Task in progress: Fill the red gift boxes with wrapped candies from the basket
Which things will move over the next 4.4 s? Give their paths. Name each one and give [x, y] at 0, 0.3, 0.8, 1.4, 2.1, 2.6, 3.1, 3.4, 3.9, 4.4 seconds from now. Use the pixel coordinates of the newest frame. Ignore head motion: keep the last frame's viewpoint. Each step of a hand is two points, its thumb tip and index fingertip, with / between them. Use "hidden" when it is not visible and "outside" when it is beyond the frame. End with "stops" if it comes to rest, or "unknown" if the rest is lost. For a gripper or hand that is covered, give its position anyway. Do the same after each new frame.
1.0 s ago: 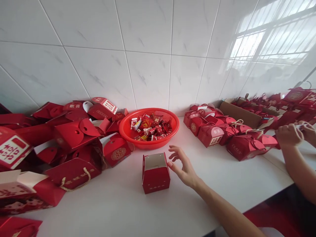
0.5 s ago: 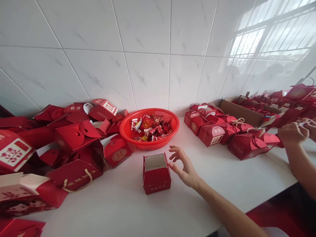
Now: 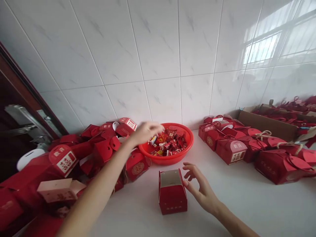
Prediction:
handful of wrapped candies: hidden hidden hidden hidden hidden [183, 146] [186, 140] [184, 133] stops
right hand: [185, 179]/[182, 171] [185, 179]/[181, 170] [185, 178]/[182, 172] [185, 177]/[182, 171] [185, 177]/[183, 171] [184, 153]/[185, 150] [182, 136]/[184, 140] [182, 128]/[185, 131] stops

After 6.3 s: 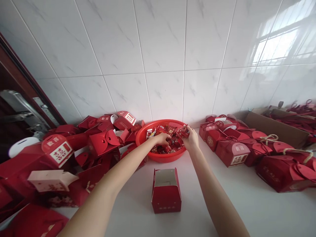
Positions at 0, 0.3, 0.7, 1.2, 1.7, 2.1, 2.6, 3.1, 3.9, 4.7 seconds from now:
left hand: [171, 143]/[171, 141] [173, 144]/[173, 142] [172, 137]/[168, 139] [176, 127]/[177, 126] [178, 130]/[177, 124] [161, 124]/[160, 123] unknown
right hand: [186, 123]/[187, 127] [186, 124]/[187, 127] [186, 125]/[187, 127] [183, 124]/[183, 126] [177, 129]/[180, 126] [179, 127]/[182, 126] [180, 126]/[184, 126] [184, 125]/[188, 126] stops

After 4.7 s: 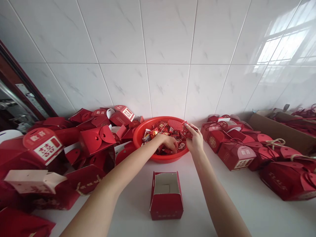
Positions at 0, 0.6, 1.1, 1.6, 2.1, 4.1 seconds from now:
handful of wrapped candies: [188, 132] [187, 131] [187, 131] [186, 132] [184, 130] [173, 164]
left hand: [173, 153]/[174, 154] [173, 152]/[175, 150] [173, 139]/[175, 137] [175, 142]/[178, 140] [179, 129]/[179, 130] [155, 208]/[162, 183]
right hand: [186, 124]/[190, 125] [186, 125]/[190, 125] [187, 124]/[191, 125] [187, 124]/[191, 124] [186, 124]/[189, 124] [166, 177]/[162, 176]

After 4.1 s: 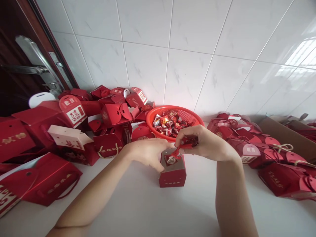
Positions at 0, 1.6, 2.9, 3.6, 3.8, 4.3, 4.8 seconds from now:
handful of wrapped candies: [186, 142] [182, 144] [173, 169] stops
left hand: [165, 174]/[171, 158] [165, 173]/[174, 155] [163, 175]/[174, 156] [163, 177]/[179, 151] [164, 179]/[183, 148] [161, 169]/[182, 149] [166, 171]/[183, 153]
right hand: [180, 150]/[177, 149] [177, 148]/[173, 149] [175, 148]/[170, 149] [183, 155]/[190, 146] [190, 167]/[191, 158] [202, 170]/[199, 169] [198, 169]/[196, 170]

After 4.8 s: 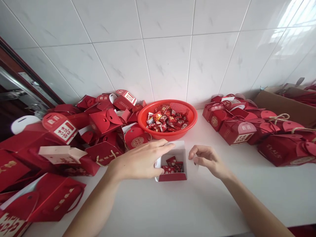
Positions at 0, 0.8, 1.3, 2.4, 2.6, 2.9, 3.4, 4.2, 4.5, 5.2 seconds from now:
small red gift box: [172, 165] [171, 167] [175, 161] [175, 168] [176, 168] [180, 165] [183, 163] [185, 156] [184, 156] [180, 163]
left hand: [161, 168]/[176, 146] [160, 172]/[175, 146] [170, 167]/[178, 140] [162, 171]/[165, 161] [165, 163]/[168, 160] [176, 166]/[176, 157] [183, 162]/[181, 146] [181, 152]/[178, 131] [182, 158]/[179, 131] [182, 159]/[181, 141]
right hand: [191, 160]/[190, 161] [194, 163]/[195, 160] [194, 154]/[193, 153] [182, 162]/[185, 146] [180, 161]/[186, 147] [185, 155]/[187, 150] [186, 155]/[184, 154] [187, 143]/[187, 146] [181, 138]/[182, 141] [183, 148]/[182, 150]

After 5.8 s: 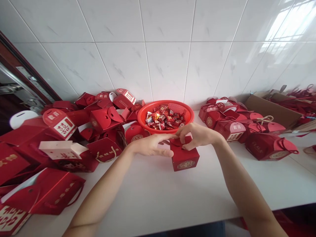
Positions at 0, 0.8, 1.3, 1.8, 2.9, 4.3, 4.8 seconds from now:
small red gift box: [184, 154] [189, 142] [183, 149] [183, 155] [176, 156] [201, 149] [253, 148]
left hand: [176, 155]/[183, 138] [165, 128]/[170, 122] [169, 137]/[173, 124] [172, 140]/[171, 130] [169, 150]/[177, 143] [168, 145]/[172, 140] [168, 147]/[171, 140]
right hand: [184, 146]/[185, 149] [191, 138]/[195, 142] [186, 144]/[188, 145] [188, 146]/[191, 149] [184, 156]/[177, 155] [198, 153]/[200, 139] [254, 151]/[260, 141]

